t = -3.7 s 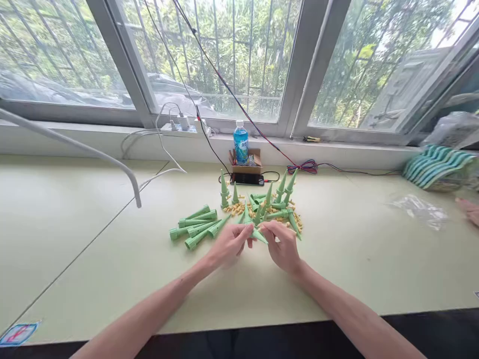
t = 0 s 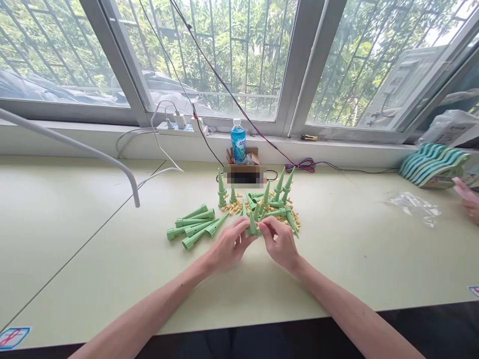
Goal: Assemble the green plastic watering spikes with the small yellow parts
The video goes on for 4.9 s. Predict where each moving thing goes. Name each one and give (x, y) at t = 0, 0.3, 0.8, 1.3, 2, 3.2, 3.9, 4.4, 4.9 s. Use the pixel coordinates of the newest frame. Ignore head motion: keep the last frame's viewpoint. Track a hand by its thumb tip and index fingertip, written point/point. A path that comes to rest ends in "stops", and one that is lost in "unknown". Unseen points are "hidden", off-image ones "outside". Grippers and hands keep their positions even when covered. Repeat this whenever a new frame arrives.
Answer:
green plastic watering spike: (252, 227) (252, 228) (253, 230) (258, 226) (254, 237) (254, 230) stops
left hand: (255, 237)/(252, 239) (254, 236)/(255, 236) (251, 234)/(261, 225) (249, 224)/(245, 236) (258, 238)/(249, 240) (248, 220)/(248, 245) (255, 232)/(244, 244) unknown
right hand: (260, 224)/(261, 232) (261, 224)/(263, 233) (260, 222)/(264, 235) (267, 221)/(266, 232) (262, 226)/(265, 240) (265, 225)/(262, 236) (260, 228)/(262, 239) (259, 228)/(269, 241) (259, 227)/(269, 240)

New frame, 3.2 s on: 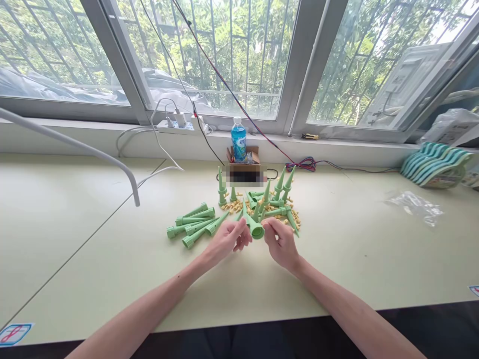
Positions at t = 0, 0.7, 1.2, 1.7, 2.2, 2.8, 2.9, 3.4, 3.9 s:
left hand: (248, 219)/(248, 244) (255, 231)/(244, 243) unknown

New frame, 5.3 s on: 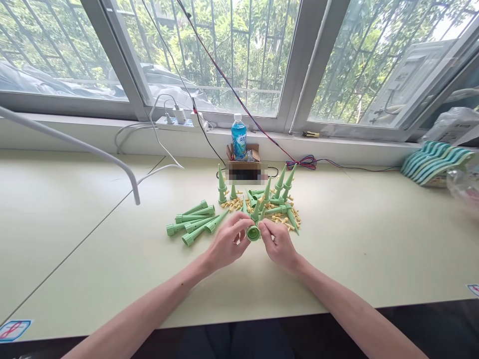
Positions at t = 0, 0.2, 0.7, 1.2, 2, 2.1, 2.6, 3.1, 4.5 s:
green plastic watering spike: (254, 233) (255, 230) (251, 230) (251, 226) (253, 228) (253, 226) (256, 223) (252, 230) (255, 231)
left hand: (249, 234)/(255, 230) (247, 229)/(246, 226) (254, 226)/(250, 248) (259, 237)/(256, 240) (256, 237)/(257, 232) (256, 233)/(256, 226) (256, 227)/(255, 240) (256, 228)/(250, 237) (247, 232)/(255, 223)
right hand: (260, 224)/(267, 239) (263, 222)/(267, 237) (261, 226)/(261, 238) (260, 225)/(264, 238) (260, 221)/(268, 238) (262, 220)/(267, 236) (265, 220)/(264, 232) (261, 224)/(257, 233) (262, 222)/(268, 237)

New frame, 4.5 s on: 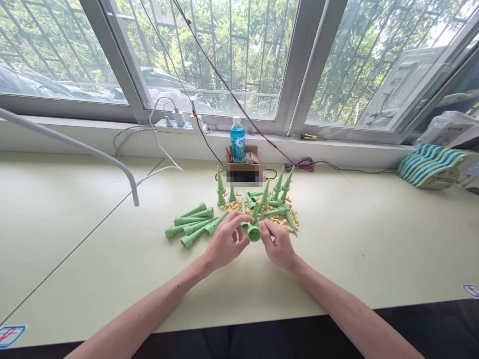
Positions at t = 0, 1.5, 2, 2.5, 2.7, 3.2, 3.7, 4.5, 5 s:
left hand: (246, 234)/(254, 225) (255, 239)/(251, 239) (253, 232)/(254, 221) (252, 224)/(252, 245) (257, 232)/(250, 243) (259, 243)/(247, 238) (256, 238)/(257, 234) (246, 224)/(246, 230) (256, 233)/(250, 247)

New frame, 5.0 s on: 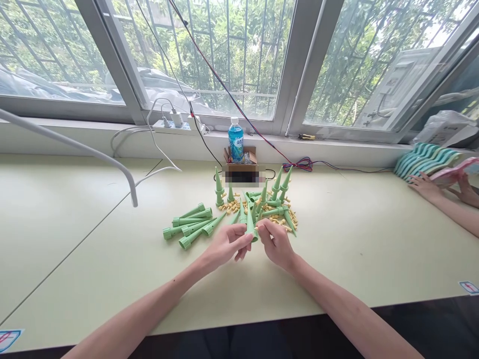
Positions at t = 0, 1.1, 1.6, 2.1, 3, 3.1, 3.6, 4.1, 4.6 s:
left hand: (255, 234)/(249, 247) (256, 243)/(247, 247) (254, 244)/(245, 248) (258, 243)/(249, 252) (258, 242)/(249, 249) (258, 242)/(251, 250) (253, 229)/(253, 243) stops
right hand: (261, 226)/(260, 238) (258, 226)/(265, 242) (256, 225)/(266, 241) (258, 226)/(267, 241) (258, 226)/(267, 240) (258, 226)/(267, 240) (256, 227)/(266, 242) (247, 237)/(262, 249) (246, 237)/(260, 250)

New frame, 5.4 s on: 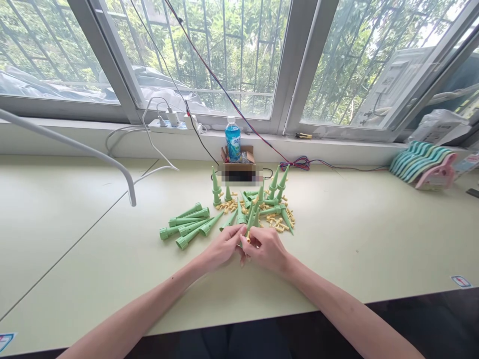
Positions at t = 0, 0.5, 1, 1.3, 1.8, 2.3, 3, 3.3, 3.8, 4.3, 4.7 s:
green plastic watering spike: (247, 230) (244, 230) (245, 224) (245, 223) (242, 230) (238, 234) (238, 237) (238, 239) (238, 243) stops
left hand: (252, 228)/(248, 246) (247, 222)/(244, 238) (251, 227)/(244, 235) (253, 230)/(246, 229) (251, 235)/(244, 225) (246, 232)/(240, 231) (241, 234)/(240, 235) (239, 230)/(238, 233) (241, 220)/(233, 233) (242, 222)/(233, 236) (246, 230)/(241, 239)
right hand: (243, 237)/(256, 249) (248, 229)/(261, 241) (252, 223)/(260, 237) (253, 221)/(261, 236) (261, 218)/(260, 233) (260, 219)/(259, 234) (266, 214)/(263, 227) (275, 204)/(273, 217) (264, 224)/(266, 225) (269, 226)/(269, 229) (267, 243)/(267, 246)

